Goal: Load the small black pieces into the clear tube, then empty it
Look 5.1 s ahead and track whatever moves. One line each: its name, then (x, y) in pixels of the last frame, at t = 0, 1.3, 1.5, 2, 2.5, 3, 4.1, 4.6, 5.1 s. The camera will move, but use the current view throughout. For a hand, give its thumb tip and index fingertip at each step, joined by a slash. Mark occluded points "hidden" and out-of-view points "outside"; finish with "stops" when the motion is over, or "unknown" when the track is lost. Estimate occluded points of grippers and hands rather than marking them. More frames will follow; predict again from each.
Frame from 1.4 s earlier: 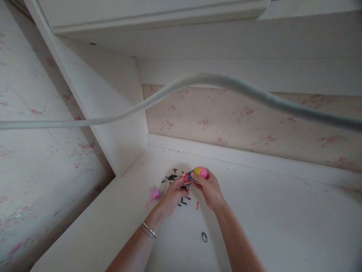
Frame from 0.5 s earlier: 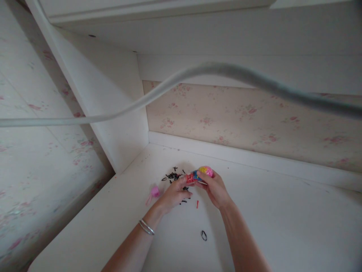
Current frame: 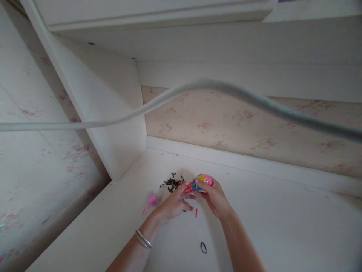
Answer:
clear plastic tube with rounded end: (200, 183) (210, 177) (209, 177) (199, 181) (201, 182) (198, 182) (200, 182) (207, 180) (198, 182)
left hand: (191, 211)/(196, 186) (185, 190)/(184, 182) (187, 188)/(188, 187) (193, 205)/(194, 180) (193, 210)/(197, 184) (194, 211)/(195, 184) (193, 212)/(197, 183) (193, 213)/(197, 188) (192, 209)/(198, 182)
right hand: (197, 180)/(197, 178) (207, 176)/(212, 169) (206, 175)/(212, 167) (197, 176)/(196, 176) (202, 175)/(200, 176) (198, 178)/(196, 178) (198, 176)/(198, 177) (207, 173)/(205, 175) (196, 177)/(197, 176)

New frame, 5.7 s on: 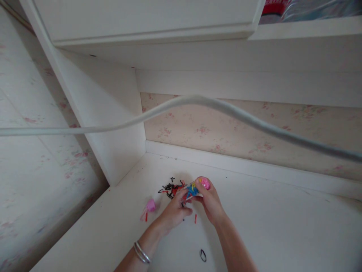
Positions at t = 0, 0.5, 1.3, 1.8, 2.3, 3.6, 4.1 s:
clear plastic tube with rounded end: (197, 187) (197, 189) (200, 189) (203, 189) (207, 186) (200, 184) (197, 190)
left hand: (190, 215)/(195, 190) (192, 216)/(196, 188) (195, 223)/(199, 192) (197, 223)/(200, 192) (197, 211)/(198, 195) (192, 208)/(191, 186) (193, 219)/(198, 192)
right hand: (197, 181)/(197, 183) (196, 182)/(197, 182) (199, 185)/(199, 182) (203, 183)/(203, 179) (210, 178)/(210, 176) (199, 180)/(200, 180) (196, 184)/(197, 182)

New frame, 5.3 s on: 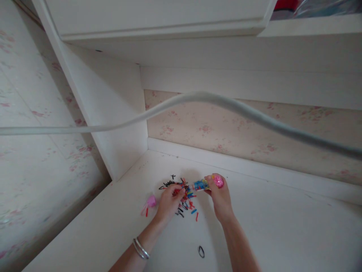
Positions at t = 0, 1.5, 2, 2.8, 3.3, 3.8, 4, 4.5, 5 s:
clear plastic tube with rounded end: (206, 184) (201, 190) (207, 187) (199, 184) (197, 189) (203, 185) (205, 185) (207, 182) (202, 184)
left hand: (185, 189)/(184, 192) (197, 210)/(199, 196) (195, 201)/(195, 200) (191, 206)/(193, 189) (192, 215)/(196, 191) (194, 200)/(196, 196) (192, 196)/(191, 193) (186, 196)/(186, 186) (186, 195)/(190, 188)
right hand: (208, 177)/(211, 175) (204, 180)/(201, 182) (211, 179)/(208, 180) (201, 177)/(201, 178) (195, 182)/(197, 182) (204, 177)/(205, 178) (207, 176)/(208, 176) (210, 175)/(212, 174) (210, 175)/(205, 178)

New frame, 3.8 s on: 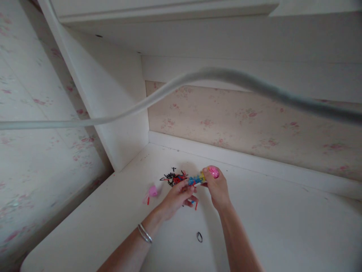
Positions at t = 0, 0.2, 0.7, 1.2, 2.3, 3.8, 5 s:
left hand: (195, 190)/(196, 187) (192, 186)/(192, 184) (187, 187)/(186, 178) (186, 186)/(190, 179) (188, 186)/(191, 184) (192, 192)/(191, 180) (186, 182)/(187, 179)
right hand: (205, 169)/(206, 170) (208, 168)/(209, 169) (210, 167)/(212, 167) (211, 167)/(205, 170) (210, 167)/(210, 169) (221, 166)/(210, 169) (205, 169)/(207, 163)

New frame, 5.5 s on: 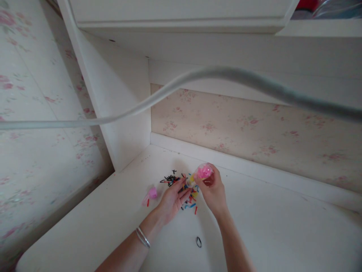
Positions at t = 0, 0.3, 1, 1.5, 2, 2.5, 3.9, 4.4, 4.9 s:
clear plastic tube with rounded end: (200, 175) (199, 176) (194, 179) (196, 181) (204, 177) (198, 178) (194, 182) (196, 184) (205, 180)
left hand: (183, 181)/(186, 179) (184, 182)/(187, 179) (193, 201)/(193, 179) (196, 200)/(196, 182) (189, 186)/(184, 189) (193, 196)/(190, 177) (190, 203)/(196, 181) (193, 206)/(199, 185) (193, 191)/(193, 188)
right hand: (199, 176)/(210, 165) (198, 176)/(208, 165) (192, 178)/(195, 171) (195, 178)/(196, 179) (203, 175)/(205, 172) (197, 176)/(197, 178) (192, 179)/(193, 183) (193, 179)/(194, 187) (204, 174)/(203, 180)

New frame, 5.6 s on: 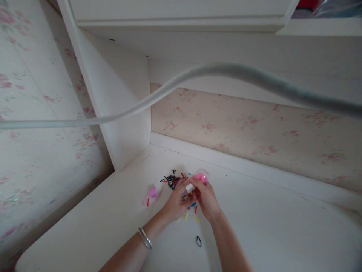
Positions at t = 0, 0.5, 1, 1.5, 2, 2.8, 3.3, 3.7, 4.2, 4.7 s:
clear plastic tube with rounded end: (196, 181) (196, 182) (205, 178) (202, 174) (201, 171) (203, 173) (194, 179) (198, 179) (206, 174) hidden
left hand: (196, 199)/(196, 181) (196, 202)/(196, 182) (191, 195)/(191, 185) (183, 185)/(185, 183) (186, 185)/(187, 182) (187, 192)/(190, 178) (196, 201)/(194, 181) (196, 196)/(197, 182) (191, 191)/(190, 187) (191, 191)/(192, 180)
right hand: (194, 178)/(193, 183) (192, 178)/(192, 184) (203, 174)/(202, 179) (197, 173)/(202, 173) (195, 169)/(201, 168) (201, 169)/(200, 175) (187, 177)/(190, 185) (194, 174)/(196, 182) (203, 169)/(205, 175) unknown

